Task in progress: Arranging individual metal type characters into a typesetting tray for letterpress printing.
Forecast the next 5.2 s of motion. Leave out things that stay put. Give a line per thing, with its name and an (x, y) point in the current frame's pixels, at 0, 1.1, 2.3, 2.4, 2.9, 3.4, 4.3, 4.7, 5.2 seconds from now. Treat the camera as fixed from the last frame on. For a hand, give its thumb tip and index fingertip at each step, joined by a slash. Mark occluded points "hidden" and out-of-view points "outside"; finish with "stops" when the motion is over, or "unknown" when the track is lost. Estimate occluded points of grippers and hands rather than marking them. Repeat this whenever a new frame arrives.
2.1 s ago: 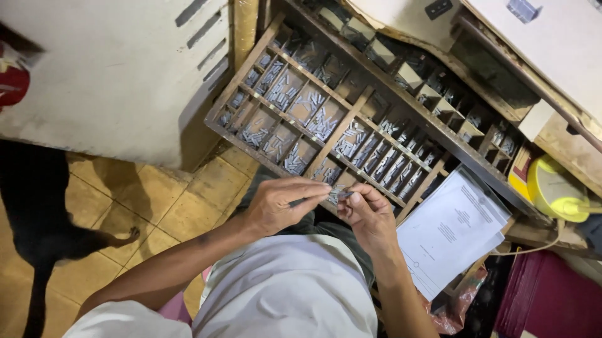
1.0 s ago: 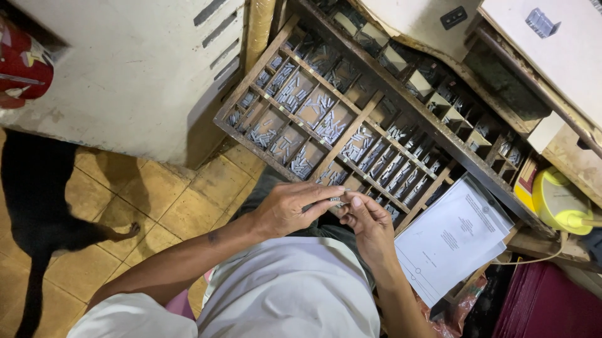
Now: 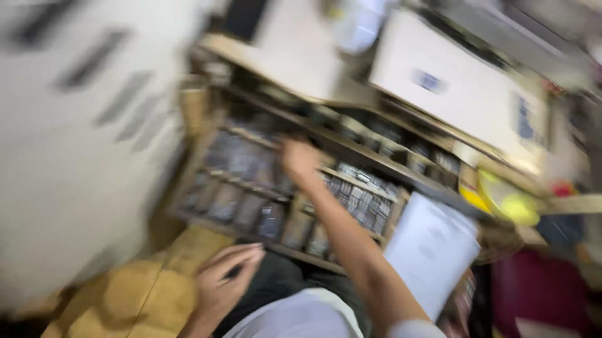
row of metal type: (233, 272) (256, 262) (321, 267) (323, 269) (319, 264) (306, 269) (311, 277) (295, 276) (276, 274)
left hand: (258, 256)/(260, 252) (280, 252)/(274, 241) (321, 269)/(329, 252) (322, 268)/(330, 252) (318, 268)/(325, 251) (303, 270)/(313, 253) (306, 279)/(319, 263) (310, 280)/(324, 270) (310, 295)/(324, 282)
right hand: (286, 149)/(284, 153) (286, 146)/(281, 150) (342, 255)/(339, 251) (340, 258)/(337, 255) (329, 265)/(321, 263) (322, 276)/(312, 266) (319, 276)/(313, 270) (320, 275)/(314, 271) (320, 281)/(314, 279)

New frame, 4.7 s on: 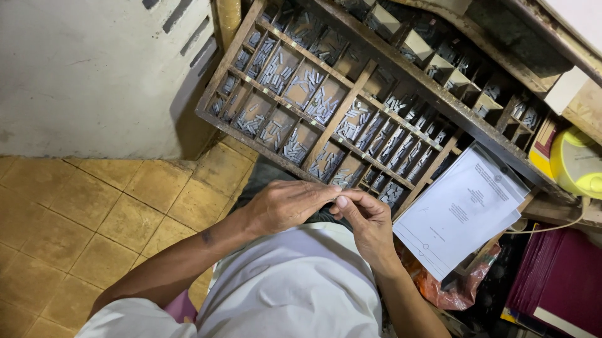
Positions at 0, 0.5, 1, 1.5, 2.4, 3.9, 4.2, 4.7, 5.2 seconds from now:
row of metal type: (312, 194) (293, 188) (274, 183) (273, 185) (315, 195) (278, 186) (267, 173) (276, 177) (339, 187)
left hand: (327, 198)/(344, 190) (324, 214)/(342, 204) (297, 179)/(305, 170) (297, 178)/(305, 169) (321, 197)/(335, 181) (301, 181)/(312, 173) (287, 175)/(291, 163) (298, 181)/(298, 165) (343, 190)/(356, 177)
right hand: (339, 199)/(333, 194) (337, 205)/(331, 203) (325, 169)/(332, 164) (317, 174)/(322, 170) (359, 192)/(357, 182) (351, 186)/(350, 182) (396, 169)/(396, 167) (383, 157)/(387, 153) (408, 192)/(406, 183)

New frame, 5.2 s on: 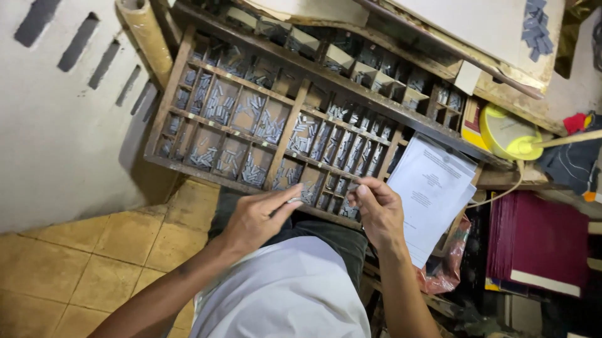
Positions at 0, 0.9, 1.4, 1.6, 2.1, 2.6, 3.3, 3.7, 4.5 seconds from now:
row of metal type: (292, 200) (304, 207) (265, 212) (252, 213) (224, 217) (227, 217) (275, 204) (302, 201) (280, 205)
small metal type piece: (356, 183) (315, 202) hidden hidden hidden hidden hidden hidden hidden
left hand: (296, 201)/(304, 187) (306, 208)/(314, 188) (302, 209)/(315, 196) (298, 211)/(302, 197) (243, 213)/(246, 206) (249, 205)/(246, 196) (294, 196)/(303, 190) (303, 204)/(311, 183) (285, 210)/(289, 193)
right hand: (361, 189)/(357, 181) (319, 202)/(315, 192) (312, 204)/(308, 206) (308, 207)/(302, 207) (231, 167)/(232, 167) (225, 154)/(221, 153) (326, 189)/(324, 182) (328, 202)/(328, 193) (311, 188)/(309, 182)

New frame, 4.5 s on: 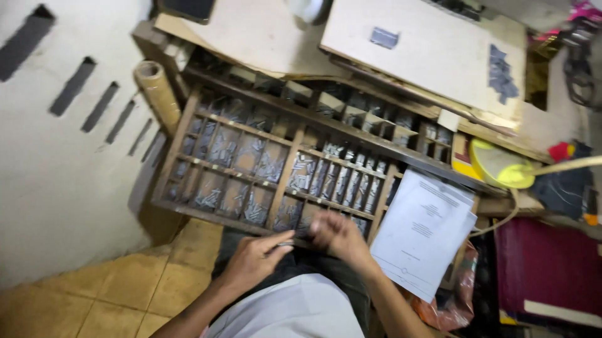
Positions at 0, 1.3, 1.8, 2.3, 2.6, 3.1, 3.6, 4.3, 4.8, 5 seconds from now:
row of metal type: (284, 244) (261, 255) (262, 256) (279, 248) (292, 240) (315, 240) (320, 244) (321, 246) stops
small metal type piece: hidden hidden hidden hidden (361, 200) (351, 232) (331, 240) hidden hidden hidden
left hand: (290, 248)/(293, 232) (280, 258)/(283, 253) (280, 259)/(282, 252) (294, 250)/(297, 242) (305, 244)/(309, 233) (321, 241)/(325, 223) (323, 244)/(330, 224) (326, 248)/(332, 226) stops
right hand: (314, 226)/(312, 219) (368, 159)/(363, 153) (365, 160)/(362, 156) (372, 161)/(369, 162) (370, 202)/(367, 199) (361, 234)/(357, 229) (335, 239)/(332, 240) (333, 248)/(328, 243) stops

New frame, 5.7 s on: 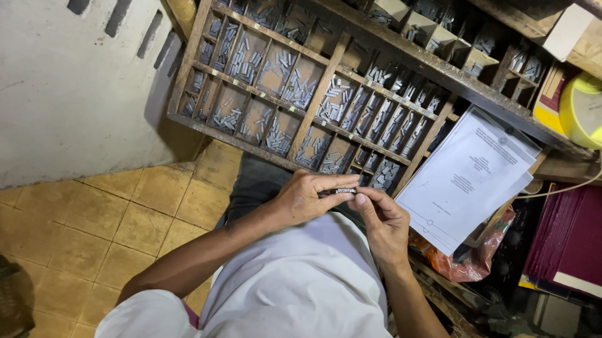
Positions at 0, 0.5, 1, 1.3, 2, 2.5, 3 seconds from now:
row of metal type: (344, 191) (335, 194) (331, 196) (330, 196) (341, 197) (334, 192) (333, 191)
left hand: (349, 193)/(361, 174) (342, 199)/(356, 168) (340, 200)/(357, 168) (342, 199)/(355, 174) (345, 203)/(355, 175) (340, 197)/(348, 176) (343, 196)/(348, 175)
right hand: (358, 197)/(355, 187) (342, 200)/(345, 185) (338, 200)/(339, 193) (340, 198)/(341, 192) (351, 121)/(354, 118) (369, 160)/(369, 156) (388, 135)/(391, 138)

